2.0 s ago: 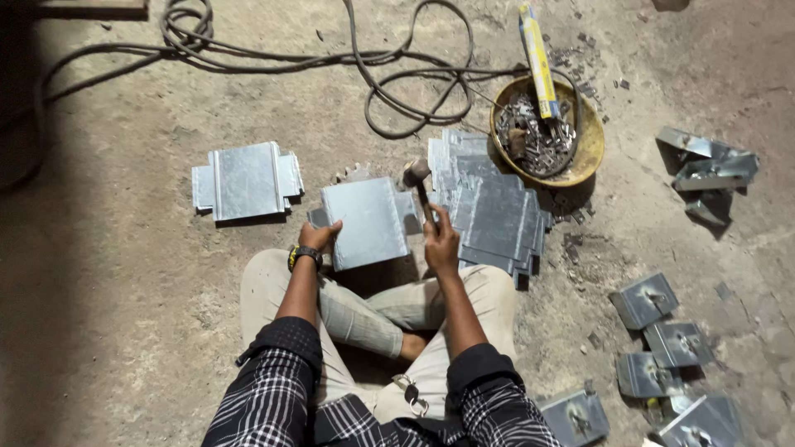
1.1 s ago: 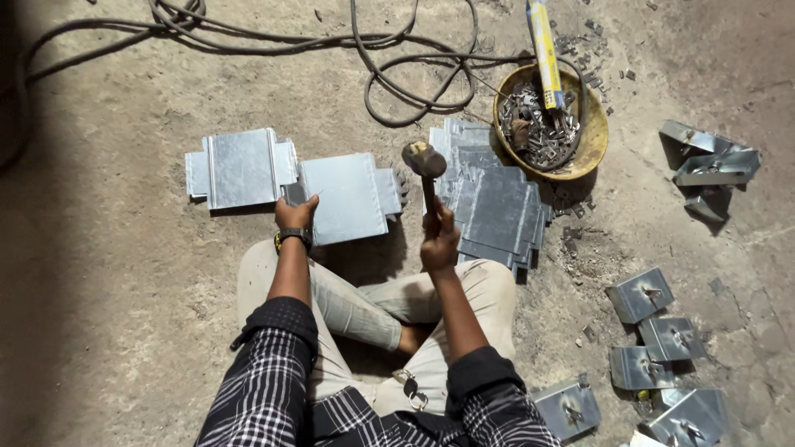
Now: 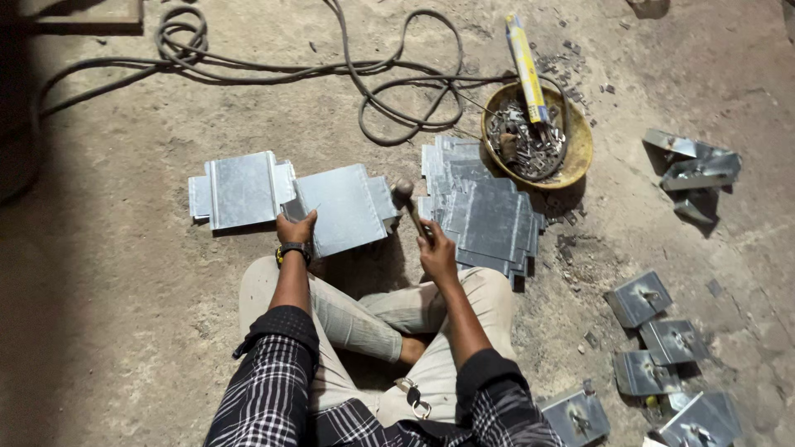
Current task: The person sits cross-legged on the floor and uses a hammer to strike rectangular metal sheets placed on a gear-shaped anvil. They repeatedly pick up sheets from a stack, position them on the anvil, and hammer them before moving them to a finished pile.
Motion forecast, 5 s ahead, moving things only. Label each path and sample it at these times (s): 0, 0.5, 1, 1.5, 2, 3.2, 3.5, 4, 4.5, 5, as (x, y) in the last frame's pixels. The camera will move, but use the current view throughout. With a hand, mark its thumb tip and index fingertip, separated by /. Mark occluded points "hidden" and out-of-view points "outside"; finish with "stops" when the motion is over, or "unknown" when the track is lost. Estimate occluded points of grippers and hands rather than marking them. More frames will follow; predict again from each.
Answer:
wooden-handled hammer: (411, 210) (420, 213) (422, 189) (433, 194) (423, 196) (442, 209) (442, 208) (415, 213) (418, 200) (443, 173)
tabbed metal sheet: (340, 209) (340, 212) (349, 230) (352, 226) (358, 218) (364, 211) (364, 212) (351, 215) (364, 227) (361, 221)
left hand: (317, 209)/(282, 212) (315, 209)/(284, 212) (324, 228)/(293, 226) (327, 224)/(297, 220) (335, 220)/(300, 221) (415, 282)/(398, 277) (398, 235)/(391, 207) (373, 214)/(334, 200) (381, 241)/(374, 197) (380, 239)/(368, 192)
right hand: (420, 236)/(420, 221) (424, 241)/(428, 229) (429, 228)/(433, 214) (437, 229)/(441, 217) (428, 235)/(430, 222) (454, 232)/(455, 224) (451, 236)/(453, 229) (421, 239)/(426, 231) (425, 229)/(430, 209) (434, 208)/(439, 186)

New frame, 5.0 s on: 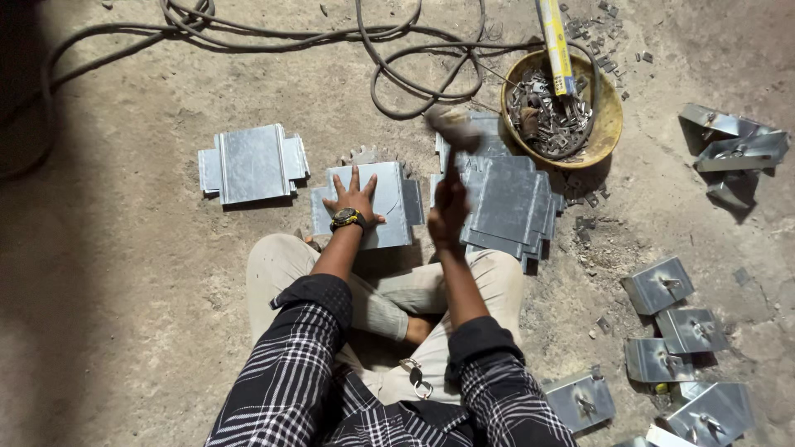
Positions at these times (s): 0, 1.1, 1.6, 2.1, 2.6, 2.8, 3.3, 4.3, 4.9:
wooden-handled hammer: (452, 156) (503, 147) (453, 153) (420, 178) (496, 159) (410, 198) (431, 190) (446, 190) (416, 212)
tabbed metal sheet: (366, 206) (362, 192) (362, 188) (359, 180) (361, 173) stops
left hand: (386, 224)/(375, 175) (380, 208)/(363, 164) (380, 205)/(366, 160) (376, 201)/(364, 159) (381, 212)/(369, 164) stops
right hand: (442, 194)/(447, 170) (478, 206)/(500, 181) (457, 206)/(454, 190) (426, 224)/(428, 199) (471, 205)/(491, 191) (424, 216)/(427, 196) (427, 216)/(432, 201) (440, 224)/(444, 204) (435, 237)/(437, 219)

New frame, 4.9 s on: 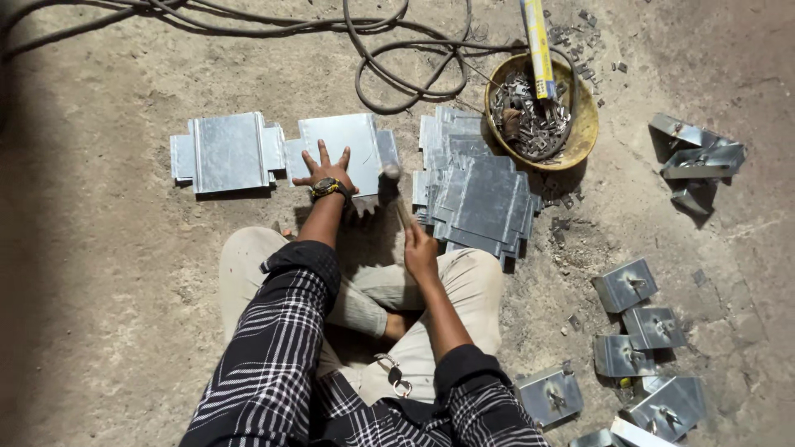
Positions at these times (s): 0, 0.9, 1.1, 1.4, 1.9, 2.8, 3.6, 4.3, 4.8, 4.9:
wooden-handled hammer: (397, 199) (400, 195) (416, 165) (437, 138) (423, 149) (450, 153) (423, 160) (421, 169) (402, 179) (408, 172)
tabbed metal sheet: (342, 155) (341, 165) (347, 189) (348, 198) stops
left hand: (361, 194)/(347, 146) (361, 202)/(348, 155) (362, 230)/(354, 181) (360, 238)/(356, 188) (360, 239)/(356, 188) (327, 205)/(290, 196) stops
right hand: (415, 224)/(418, 206) (413, 226)/(413, 214) (429, 215)/(428, 197) (433, 185)/(434, 164) (425, 193)/(429, 175) (445, 201)/(446, 182) (436, 205)/(430, 191) (426, 199)/(421, 186) (416, 209)/(416, 196) (423, 206)/(421, 197)

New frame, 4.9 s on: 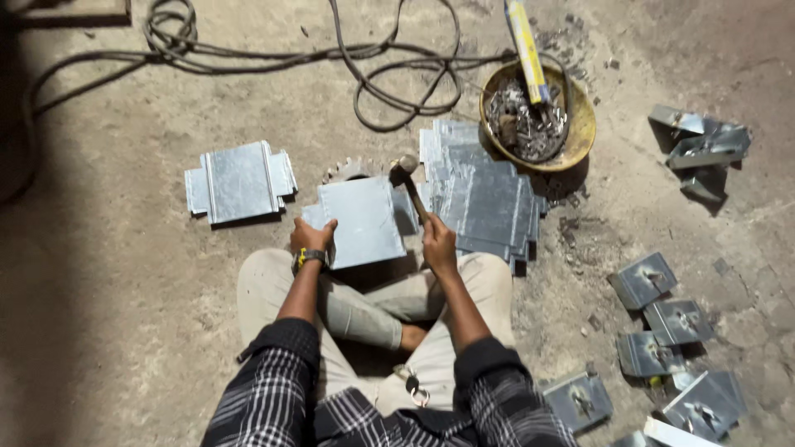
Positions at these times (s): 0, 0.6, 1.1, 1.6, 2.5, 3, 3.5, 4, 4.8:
wooden-handled hammer: (411, 189) (438, 179) (434, 171) (409, 191) (404, 194) (401, 197) (408, 183) (407, 196) (422, 176)
tabbed metal sheet: (360, 221) (358, 221) (357, 210) (359, 207) (357, 209) (357, 212) (354, 208) (352, 194) (355, 196)
left hand: (336, 224)/(301, 225) (336, 221)/(303, 225) (332, 212)/(301, 217) (333, 208)/(299, 210) (331, 210)/(299, 213) (331, 212)/(299, 216) (327, 205)/(293, 205) (326, 195)/(295, 201) (328, 197)/(298, 202)
right hand: (428, 220)/(427, 212) (443, 222)/(442, 209) (444, 215)/(439, 204) (425, 225)/(420, 219) (420, 219)/(418, 211) (424, 222)/(419, 205) (426, 217)/(425, 208) (421, 227)/(420, 212) (432, 223)/(429, 209)

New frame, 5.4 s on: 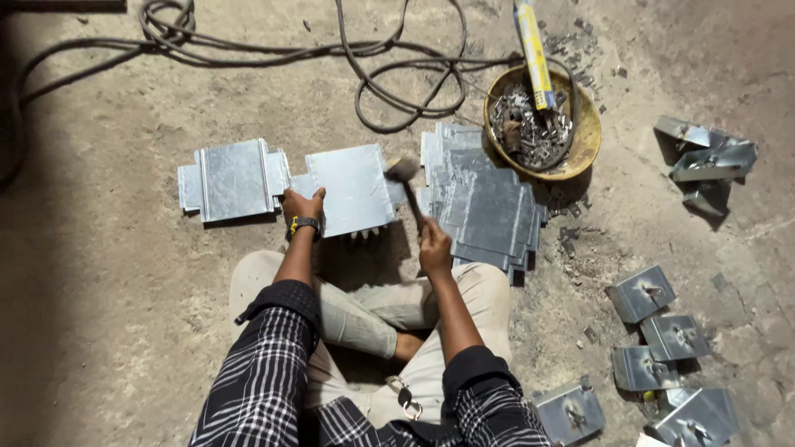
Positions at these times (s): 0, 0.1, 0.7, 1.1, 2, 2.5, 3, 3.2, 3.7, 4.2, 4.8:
wooden-handled hammer: (409, 189) (403, 191) (429, 181) (411, 192) (411, 265) (408, 281) (411, 291) (409, 292) (410, 290) (408, 282) (409, 283)
tabbed metal sheet: (350, 190) (348, 188) (348, 185) (348, 185) (436, 186) (504, 228) stops
tabbed metal sheet: (234, 180) (234, 180) (234, 180) (234, 180) (234, 180) (234, 180) (242, 185) (241, 186) (247, 189) (242, 183) (293, 156)
left hand: (324, 192)/(293, 197) (323, 190)/(291, 196) (322, 186)/(292, 192) (321, 185)/(289, 191) (404, 188)/(399, 180) (319, 194)/(313, 194) (261, 206)/(270, 216) (267, 203)/(279, 213) (267, 201)/(279, 213) (272, 206)/(285, 216) (319, 193)/(323, 200)
right hand: (425, 224)/(420, 214) (422, 223)/(419, 216) (436, 234)/(434, 217) (425, 236)/(424, 227) (429, 282)/(428, 274) (426, 290)/(426, 285) (424, 294)/(427, 290) (426, 294)/(428, 291) (421, 291)/(429, 292) (421, 286)/(428, 287) (417, 286)/(426, 285)

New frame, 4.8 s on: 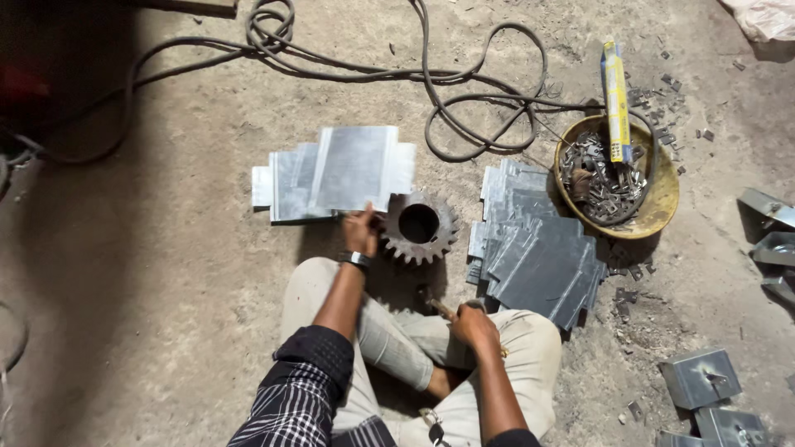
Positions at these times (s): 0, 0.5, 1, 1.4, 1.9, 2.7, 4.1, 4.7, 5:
wooden-handled hammer: (442, 309) (446, 306) (483, 279) (522, 241) (668, 268) (536, 225) (581, 262) outside (466, 220)
tabbed metal sheet: (355, 168) (416, 236) (413, 238) (408, 252) (408, 254) (410, 250) (408, 243) stops
left hand: (371, 205)/(373, 212) (433, 266)/(434, 273) (389, 229)/(348, 195) (380, 248)/(348, 227) (383, 247)/(350, 223) (384, 244)/(350, 222) (381, 238)/(349, 217) stops
right hand: (450, 315)/(460, 315) (454, 322)/(464, 316) (492, 304)/(494, 304) (506, 282)/(515, 273) (537, 243)/(526, 233) (485, 232)/(482, 233) (520, 257)/(510, 245) (625, 310)/(601, 274) (463, 253)/(464, 273)

